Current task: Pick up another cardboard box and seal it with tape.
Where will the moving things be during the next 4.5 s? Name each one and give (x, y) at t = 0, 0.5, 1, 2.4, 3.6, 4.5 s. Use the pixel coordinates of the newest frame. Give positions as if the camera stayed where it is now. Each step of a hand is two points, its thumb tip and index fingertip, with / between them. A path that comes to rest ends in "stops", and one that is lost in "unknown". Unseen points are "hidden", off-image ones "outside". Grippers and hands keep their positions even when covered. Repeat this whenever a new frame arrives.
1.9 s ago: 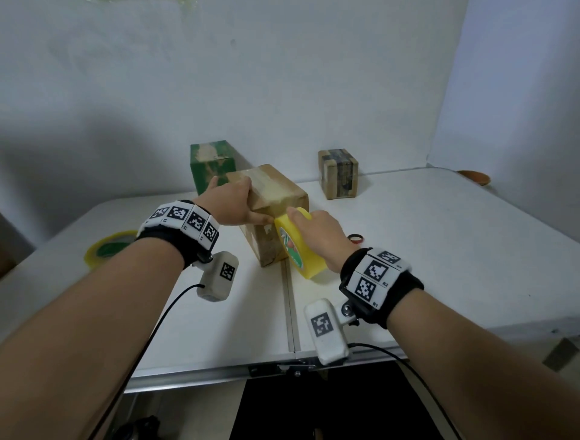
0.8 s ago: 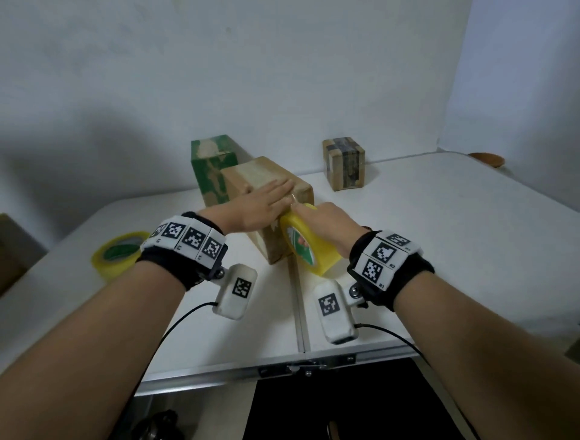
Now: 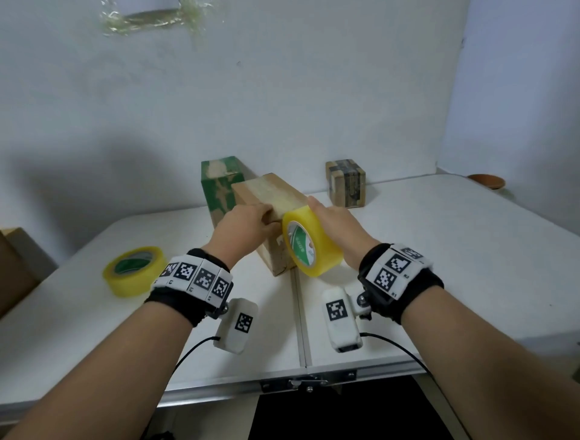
plain brown cardboard box: (272, 218) (277, 228) (251, 205) (261, 233) (263, 217) (263, 214)
yellow tape roll: (311, 240) (298, 211) (251, 130) (261, 154) (288, 222) (292, 230)
left hand: (278, 221)/(268, 218) (262, 198)/(257, 209) (217, 149)/(222, 151) (258, 196)/(244, 196) (269, 200)/(240, 196) (250, 168)/(237, 164)
right hand: (308, 193)/(309, 216) (288, 165)/(295, 167) (242, 80)/(240, 91) (250, 109)/(251, 136) (281, 182)/(283, 203) (286, 190)/(281, 214)

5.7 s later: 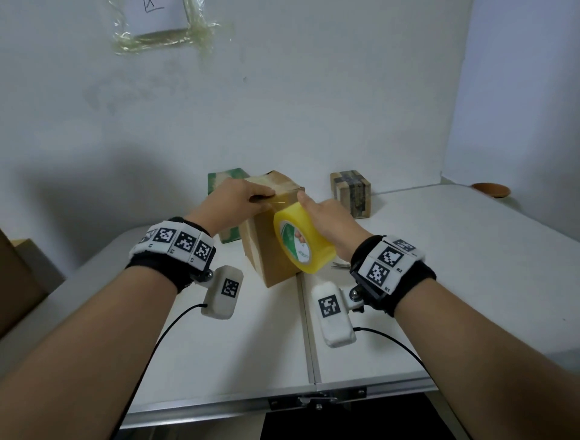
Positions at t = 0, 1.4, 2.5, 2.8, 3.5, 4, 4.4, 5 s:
plain brown cardboard box: (268, 227) (272, 235) (276, 247) (280, 246) (278, 231) stops
yellow tape roll: (303, 238) (270, 173) (268, 184) (277, 195) (298, 261) (301, 270) stops
red-handled scissors: (343, 266) (343, 266) (343, 266) (343, 266) (343, 266) (343, 266) (343, 266) (357, 265)
left hand: (269, 200)/(272, 187) (247, 195)/(250, 180) (277, 239)/(265, 221) (282, 234)/(265, 228) (284, 229)/(260, 229) (281, 238)/(262, 220) (294, 217)/(293, 207) (294, 217)/(294, 206)
right hand: (299, 188)/(308, 217) (263, 133)/(271, 161) (263, 157)/(272, 178) (272, 158)/(278, 179) (293, 225)/(287, 245) (293, 235)/(292, 251) (286, 231)/(293, 251) (364, 266)/(363, 262)

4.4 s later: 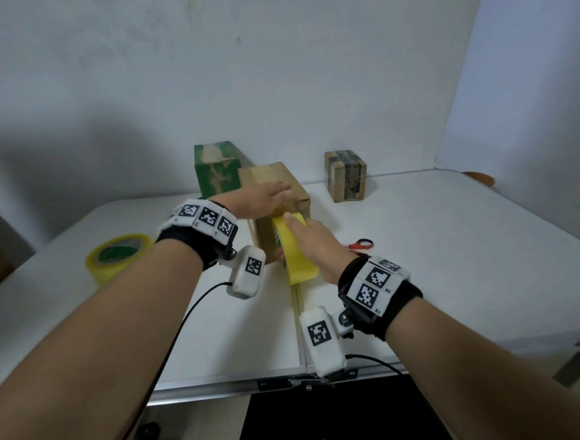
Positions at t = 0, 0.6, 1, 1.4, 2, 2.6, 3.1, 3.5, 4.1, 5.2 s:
yellow tape roll: (294, 248) (294, 247) (294, 247) (294, 247) (294, 247) (294, 247) (290, 246) (285, 245) (279, 271) (280, 265)
red-handled scissors: (358, 246) (352, 248) (342, 219) (285, 169) (285, 171) (282, 181) (284, 185) (283, 186) (282, 184) (283, 178)
left hand: (289, 194)/(287, 184) (288, 194)/(288, 183) (288, 194)/(288, 184) (275, 185)/(276, 182) (271, 183)/(274, 175) (275, 204)/(283, 189) (287, 216)/(286, 243) (292, 224)/(293, 232) (287, 228)/(283, 251) (283, 224)/(288, 228)
right hand: (280, 208)/(286, 230) (357, 248)/(356, 244) (343, 226)/(352, 230) (289, 190)/(283, 179) (291, 189)/(285, 179) (284, 196)/(281, 185) (285, 200)/(287, 192) (284, 202)/(288, 194) (283, 199)/(290, 190) (284, 192)/(288, 184)

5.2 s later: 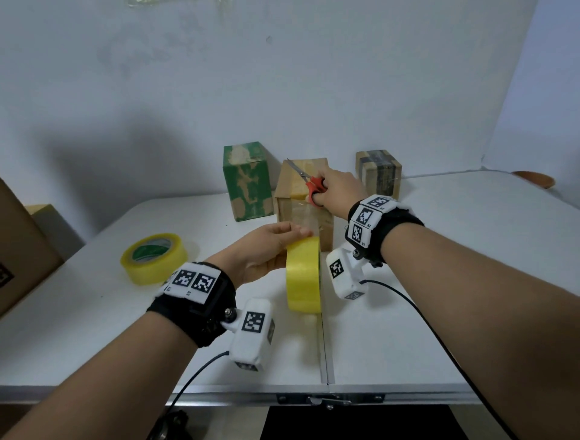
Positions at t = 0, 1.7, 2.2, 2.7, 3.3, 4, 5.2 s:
yellow tape roll: (304, 274) (303, 274) (304, 274) (299, 275) (244, 256) (223, 272) (223, 271)
red-handled scissors: (310, 182) (328, 226) (333, 234) (361, 257) (373, 247) stops
left hand: (309, 232)/(314, 235) (308, 232)/(316, 234) (307, 232)/(315, 235) (305, 234)/(312, 236) (269, 228)/(272, 227) (247, 265)/(254, 259) (247, 264)/(256, 261)
right hand: (311, 196)/(316, 188) (326, 237)/(337, 240) (335, 249)/(346, 250) (369, 243)/(363, 239) (292, 192)/(295, 180) (298, 216)/(298, 181) (302, 210)/(291, 208)

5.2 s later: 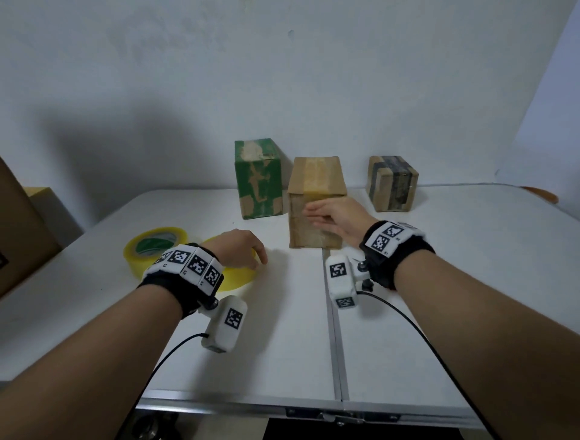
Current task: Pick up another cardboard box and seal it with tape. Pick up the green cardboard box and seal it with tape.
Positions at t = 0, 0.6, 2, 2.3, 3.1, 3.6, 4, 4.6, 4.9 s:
plain brown cardboard box: (316, 201) (319, 194) (350, 174) stops
yellow tape roll: (232, 269) (224, 262) (224, 261) (223, 263) (224, 261) (226, 261) (233, 260) (228, 252) (228, 252)
left hand: (256, 264)/(266, 262) (248, 260)/(261, 228) (249, 245)/(260, 236) (248, 247)/(259, 233) (249, 246)/(252, 236) (247, 246)/(250, 243) (255, 247)/(258, 240) (247, 148)/(238, 138) (283, 152)/(258, 147)
right hand: (318, 212)/(307, 209) (338, 184)/(321, 182) (256, 260)/(247, 249) (254, 250)/(249, 248) (264, 261)/(262, 260) (271, 269)/(257, 255) (294, 238)/(291, 238) (305, 167)/(292, 163) (308, 155)/(294, 156)

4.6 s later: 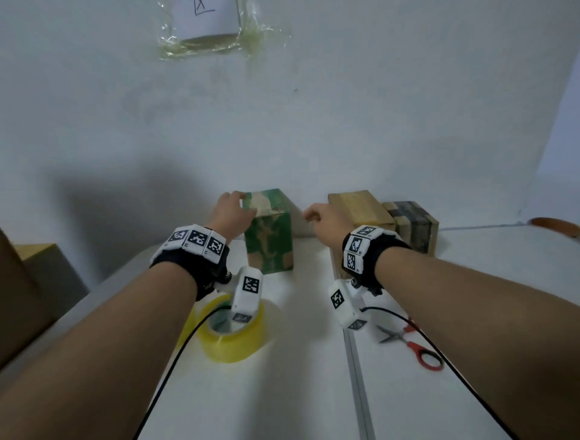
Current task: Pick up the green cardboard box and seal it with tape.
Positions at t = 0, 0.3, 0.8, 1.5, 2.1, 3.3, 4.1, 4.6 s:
red-handled scissors: (410, 343) (410, 343) (410, 343) (410, 343) (410, 343) (410, 343) (410, 343) (430, 360)
green cardboard box: (268, 230) (275, 229) (293, 227) (329, 301) (335, 268) (367, 286) (353, 342) (351, 319)
left hand: (254, 206)/(244, 195) (291, 206)/(265, 201) (303, 208)/(283, 187) (329, 277)/(304, 268) (323, 317)/(304, 281) (345, 300)/(338, 260) (411, 387)/(357, 332) (354, 333)/(385, 301)
right hand: (315, 224)/(302, 219) (318, 210)/(303, 210) (339, 214)/(323, 216) (341, 264)/(341, 285) (354, 292)/(361, 256) (379, 256)/(406, 242) (411, 285)/(408, 299) (415, 371)/(411, 339)

